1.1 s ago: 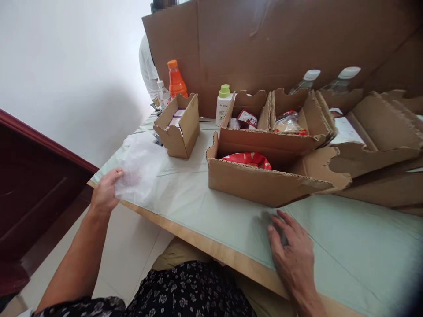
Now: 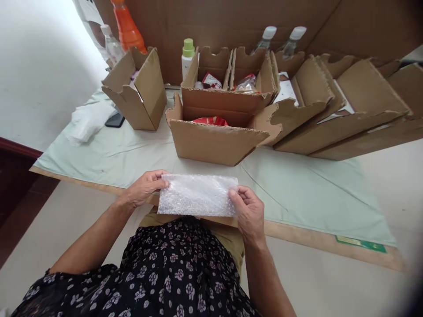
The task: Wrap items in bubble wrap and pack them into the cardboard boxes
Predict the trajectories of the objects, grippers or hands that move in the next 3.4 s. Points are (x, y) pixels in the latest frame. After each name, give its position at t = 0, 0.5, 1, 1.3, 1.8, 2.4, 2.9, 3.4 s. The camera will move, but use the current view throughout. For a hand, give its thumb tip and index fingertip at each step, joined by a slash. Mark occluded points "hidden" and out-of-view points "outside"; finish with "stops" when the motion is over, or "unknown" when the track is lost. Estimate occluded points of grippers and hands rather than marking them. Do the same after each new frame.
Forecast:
bubble wrap sheet: (198, 195) (191, 174) (202, 177) (194, 179) (155, 182) (157, 175) (158, 171) (163, 170)
left hand: (171, 185)/(173, 181) (159, 166)/(161, 158) (179, 180)/(187, 175) (175, 168)/(176, 167) (145, 186)/(145, 175) (136, 188)/(137, 181) (148, 179)/(145, 166) (148, 188)/(148, 170)
right hand: (230, 189)/(230, 190) (236, 184)/(236, 180) (228, 180)/(224, 176) (219, 173)/(220, 171) (170, 162)/(166, 152) (164, 193)/(152, 190) (175, 183)/(171, 170) (162, 182)/(157, 180)

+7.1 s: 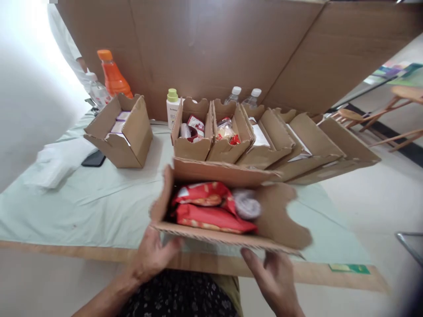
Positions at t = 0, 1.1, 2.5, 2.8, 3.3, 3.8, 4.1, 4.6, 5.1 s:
cardboard box with red snack bags: (226, 208) (206, 185) (147, 151) (157, 119) stops
cardboard box with purple-white packs: (122, 132) (122, 132) (122, 132) (122, 132) (123, 131) (129, 179) (132, 196) (189, 168) (193, 163)
bubble wrap sheet: (247, 204) (227, 179) (157, 132) (161, 117) stops
left hand: (180, 227)/(169, 196) (161, 228)/(144, 196) (161, 201)/(139, 178) (171, 184)/(162, 165) (112, 145)/(116, 140) (145, 218)/(144, 215) (57, 184)/(78, 177) (139, 179)/(145, 168) (138, 218)/(145, 206)
right hand: (244, 238)/(246, 230) (227, 221)/(235, 198) (171, 181)/(167, 177) (173, 182)/(168, 179) (172, 183)/(167, 182) (171, 182)/(167, 180) (185, 191)/(183, 183) (220, 180)/(210, 174) (220, 184)/(215, 183)

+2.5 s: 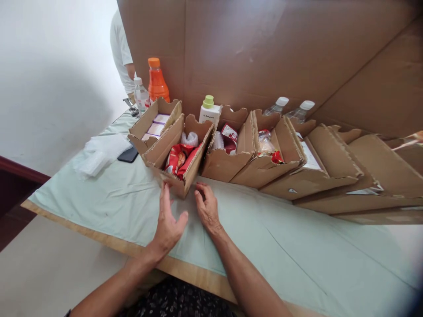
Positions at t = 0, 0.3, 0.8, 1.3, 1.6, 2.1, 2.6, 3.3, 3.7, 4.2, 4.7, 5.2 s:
cardboard box with red snack bags: (180, 158) (192, 126) stops
cardboard box with purple-white packs: (155, 128) (155, 128) (159, 135) (164, 186) (162, 201) (226, 185) (228, 178) (219, 183) stops
bubble wrap sheet: (190, 139) (195, 124) stops
long bubble wrap strip: (94, 165) (94, 165) (94, 165) (94, 165) (94, 165) (94, 165) (94, 165) (90, 169) (214, 263) (239, 264) (268, 290) (214, 247)
left hand: (185, 210)/(167, 183) (196, 194)/(189, 172) (148, 147)/(151, 143) (188, 240)/(185, 235) (100, 179)/(115, 173) (169, 186)/(175, 174) (162, 224)/(169, 212) (80, 176)/(84, 173) (200, 252)/(203, 251) (214, 309)/(202, 231) (174, 253)/(172, 254) (173, 228)/(170, 205)
right hand: (196, 191)/(192, 186) (198, 192)/(193, 188) (196, 193)/(191, 190) (196, 192)/(192, 189) (213, 206)/(210, 195) (253, 201)/(240, 191) (252, 205)/(243, 202) (254, 206)/(250, 202) (225, 278)/(215, 253) (256, 298)/(248, 297) outside (270, 255)/(284, 240)

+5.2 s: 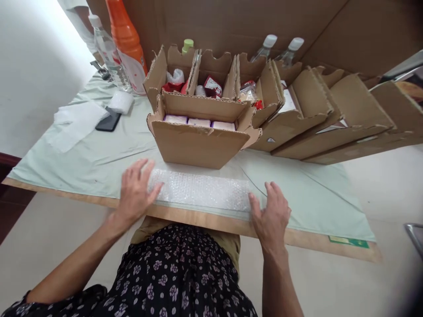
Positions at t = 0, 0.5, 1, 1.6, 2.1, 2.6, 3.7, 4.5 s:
long bubble wrap strip: (200, 191) (197, 191) (194, 190) (175, 186) (174, 184) (174, 183) (181, 191) (183, 197)
left hand: (163, 181)/(157, 161) (179, 203)/(180, 185) (204, 217)/(209, 197) (173, 186)/(177, 185) (158, 183)/(156, 167) (166, 189)/(174, 184) (164, 186)/(165, 173) (164, 190)/(163, 182)
right hand: (248, 191)/(261, 180) (227, 197)/(232, 182) (243, 193)/(246, 200) (190, 198)/(188, 187) (188, 194)/(185, 189) (181, 194)/(176, 187) (203, 187)/(206, 180) (203, 183)/(205, 174)

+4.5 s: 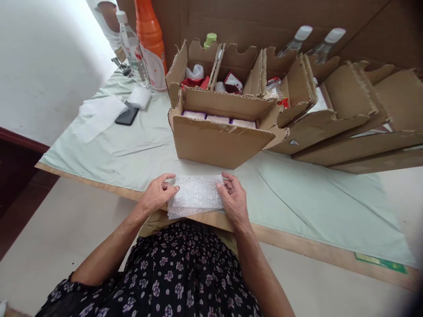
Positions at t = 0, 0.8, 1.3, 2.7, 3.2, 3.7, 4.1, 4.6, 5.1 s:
cardboard box with purple-white packs: (223, 129) (223, 129) (223, 129) (223, 129) (223, 129) (223, 129) (223, 129) (223, 129) (259, 185)
long bubble wrap strip: (196, 195) (196, 199) (196, 196) (216, 196) (226, 118) (227, 124) (225, 121) (222, 119) (243, 182)
left hand: (178, 186)/(177, 179) (178, 193)/(179, 184) (175, 195)/(170, 188) (184, 192)/(195, 191) (195, 107)/(190, 120) (195, 121)/(195, 124) (206, 109)/(196, 117) (176, 124)/(171, 113) (204, 195)/(188, 159)
right hand: (218, 183)/(220, 174) (216, 187)/(222, 175) (220, 188)/(225, 176) (250, 208)/(242, 207) (259, 117)/(253, 121) (254, 123)/(248, 125) unknown

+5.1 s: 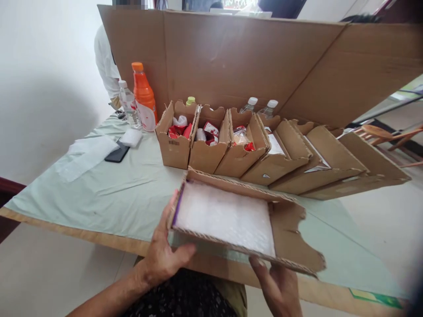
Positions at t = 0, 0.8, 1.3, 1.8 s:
cardboard box with purple-white packs: (238, 222) (119, 188) (122, 171) (145, 135)
long bubble wrap strip: (225, 218) (121, 178) (119, 169) (145, 128)
left hand: (188, 237)/(172, 199) (117, 212)/(96, 204) (130, 202)/(83, 190) (156, 158)/(124, 142)
right hand: (248, 246)/(247, 234) (161, 193)/(164, 168) (160, 187)/(155, 174) (165, 193)/(159, 189)

